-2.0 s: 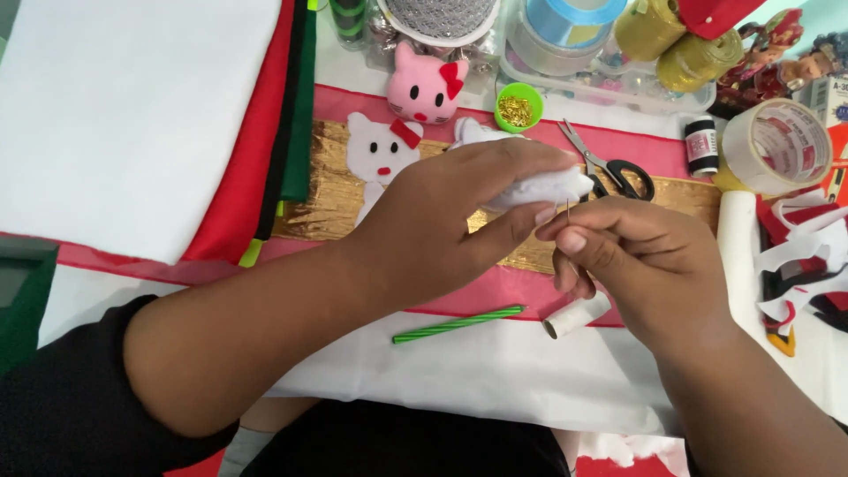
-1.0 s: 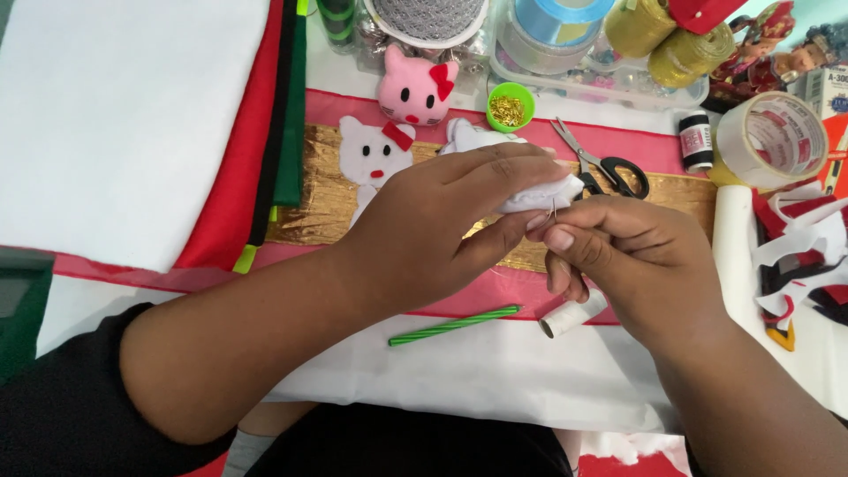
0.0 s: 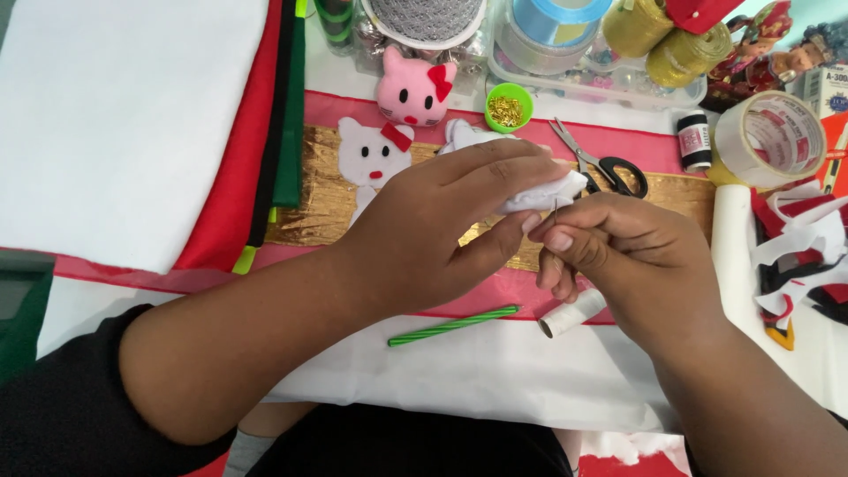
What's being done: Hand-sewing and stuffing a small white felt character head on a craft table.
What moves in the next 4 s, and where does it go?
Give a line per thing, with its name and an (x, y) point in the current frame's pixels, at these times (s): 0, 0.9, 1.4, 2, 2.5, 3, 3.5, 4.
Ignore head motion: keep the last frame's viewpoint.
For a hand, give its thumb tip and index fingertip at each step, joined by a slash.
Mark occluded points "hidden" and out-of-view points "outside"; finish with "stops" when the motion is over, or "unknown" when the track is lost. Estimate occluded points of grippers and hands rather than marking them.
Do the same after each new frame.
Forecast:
white stuffed felt cat head: (539, 193) (540, 192) (530, 199) (525, 230) (532, 250) (527, 258) (522, 253) (519, 252)
sewing needle with white thread: (555, 212) (556, 213) (555, 201) (777, 96) (728, 64) (708, 68) (765, 54) hidden
left hand: (519, 218)/(555, 171) (515, 210)/(558, 182) (503, 206)/(545, 173) (510, 236)/(543, 210) (523, 234)/(552, 212) (516, 248)/(548, 228) (515, 252)/(541, 231) (507, 230)/(546, 220)
right hand: (550, 234)/(544, 250) (559, 228)/(558, 223) (564, 213)/(560, 197) (813, 90)/(800, 83) (731, 69)/(732, 69) (710, 73)/(712, 73) (767, 57)/(774, 57) (814, 57)/(814, 45)

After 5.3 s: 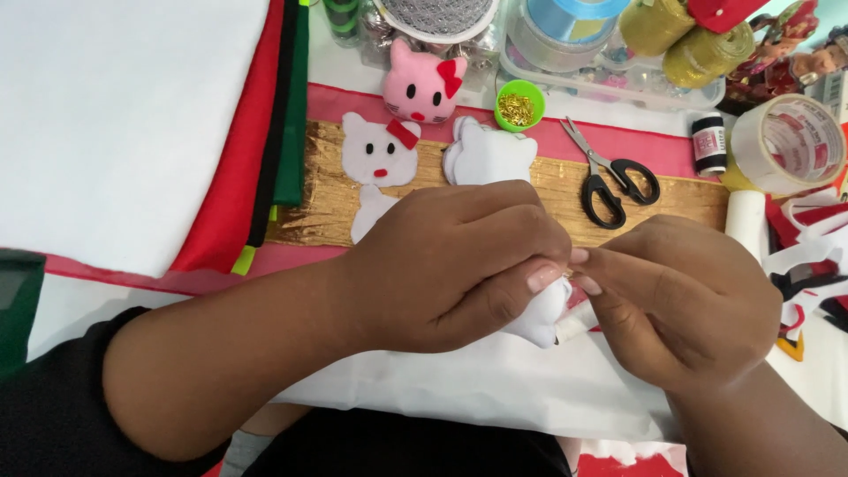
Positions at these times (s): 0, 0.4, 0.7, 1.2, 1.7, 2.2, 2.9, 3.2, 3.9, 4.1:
white stuffed felt cat head: (537, 309) (539, 310) (543, 313) (545, 314) (549, 313) (553, 306) (540, 281) (539, 259) stops
sewing needle with white thread: (570, 273) (570, 275) (573, 279) (575, 280) hidden hidden hidden (573, 229) (576, 221) (574, 229)
left hand: (540, 260)/(561, 264) (543, 262)/(562, 266) (543, 263)/(566, 267) (544, 268)/(565, 270) (545, 270)/(562, 273) (546, 262)/(561, 256) (557, 252)/(544, 241) (534, 266)/(556, 241) stops
right hand: (599, 278)/(583, 256) (599, 284)/(579, 263) (606, 288)/(583, 263) (602, 289)/(580, 269) (601, 288)/(577, 270) (587, 275)/(575, 249) (573, 255)/(574, 249) (582, 246)/(574, 245) (588, 222)/(583, 214) (584, 223)/(576, 223)

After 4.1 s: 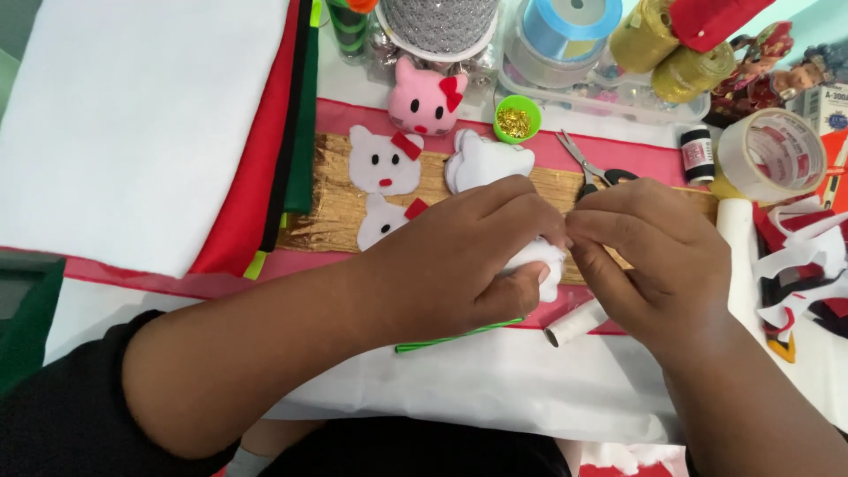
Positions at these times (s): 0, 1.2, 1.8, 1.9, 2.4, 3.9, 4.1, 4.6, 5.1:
white stuffed felt cat head: (537, 260) (527, 249) (525, 242) (525, 240) (532, 220) (497, 122) (493, 119) (488, 120) (486, 123)
sewing needle with white thread: (568, 233) (553, 275) (555, 241) (555, 243) (619, 234) hidden hidden hidden hidden
left hand: (528, 271)/(555, 243) (536, 264)/(541, 243) (535, 252)/(544, 232) (536, 254)/(544, 233) (539, 232)/(534, 206) (485, 144)/(515, 78) (485, 138)/(510, 77) (475, 135)/(507, 82) (490, 147)/(510, 92)
right hand: (578, 227)/(570, 228) (565, 267)/(556, 260) (573, 268)/(546, 276) (568, 269)/(546, 276) (630, 243)/(635, 237) (570, 407)/(557, 426) (572, 427)/(564, 438) (587, 446)/(572, 463) (595, 440)/(581, 443)

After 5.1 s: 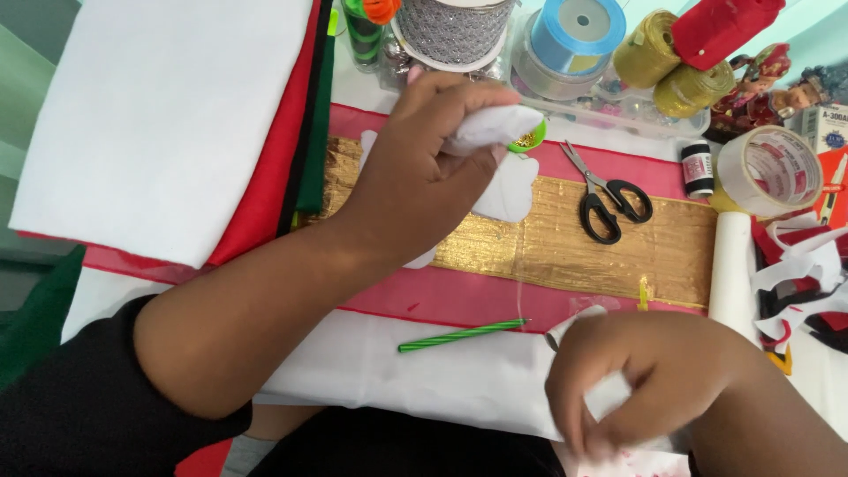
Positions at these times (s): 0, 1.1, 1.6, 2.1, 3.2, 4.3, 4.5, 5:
white stuffed felt cat head: (493, 129) (530, 227) (534, 223) (527, 213) (550, 213) stops
left hand: (497, 151)/(517, 101) (558, 243)/(562, 222) (551, 223)/(551, 214) (539, 217)/(541, 200) (535, 238)/(562, 201) stops
right hand: (591, 434)/(577, 438) (572, 238)/(582, 231) (561, 228)/(564, 211) (617, 228)/(601, 230) (578, 243)/(562, 251) stops

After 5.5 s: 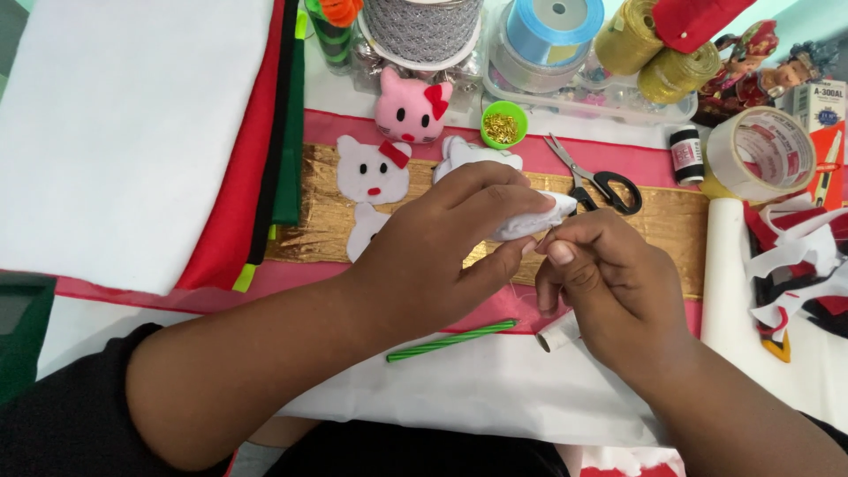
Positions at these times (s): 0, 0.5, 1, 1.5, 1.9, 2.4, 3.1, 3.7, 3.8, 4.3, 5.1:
white stuffed felt cat head: (533, 219) (534, 218) (538, 219) (533, 217) (534, 221) (522, 247) (530, 272) (528, 281) (528, 279) (523, 275) (523, 253)
sewing needle with white thread: (549, 233) (551, 234) (552, 232) (551, 228) (553, 206) (569, 227) (689, 125) (688, 115) (705, 108) (774, 97) (566, 242)
left hand: (514, 246)/(543, 207) (513, 245)/(544, 206) (515, 249)/(547, 208) (517, 245)/(541, 204) (514, 247)/(546, 208) (519, 265)/(538, 232) (516, 280)/(554, 257) (509, 286)/(551, 267) (511, 285)/(551, 266) (518, 283)/(545, 262) (528, 268)/(546, 237)
right hand: (560, 249)/(550, 253) (560, 248)/(547, 254) (562, 247)/(547, 251) (551, 253)/(546, 239) (552, 245)/(557, 251) (584, 217)/(583, 215) (723, 109)/(728, 117) (718, 103)/(724, 114) (732, 101)/(740, 111) (806, 89)/(797, 91) (601, 226)/(580, 226)

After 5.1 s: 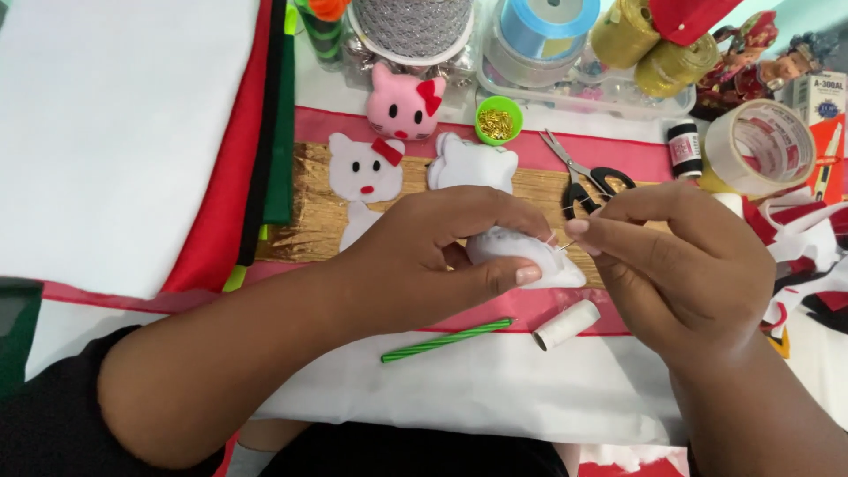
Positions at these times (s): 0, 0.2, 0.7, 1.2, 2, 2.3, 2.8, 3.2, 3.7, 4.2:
right hand: (603, 228)/(581, 227) (604, 227)/(580, 225) (597, 226)/(576, 225) (598, 224)/(572, 225) (595, 232)/(570, 229) (593, 232)/(571, 231) (586, 234)/(564, 235) (588, 238)/(564, 238) stops

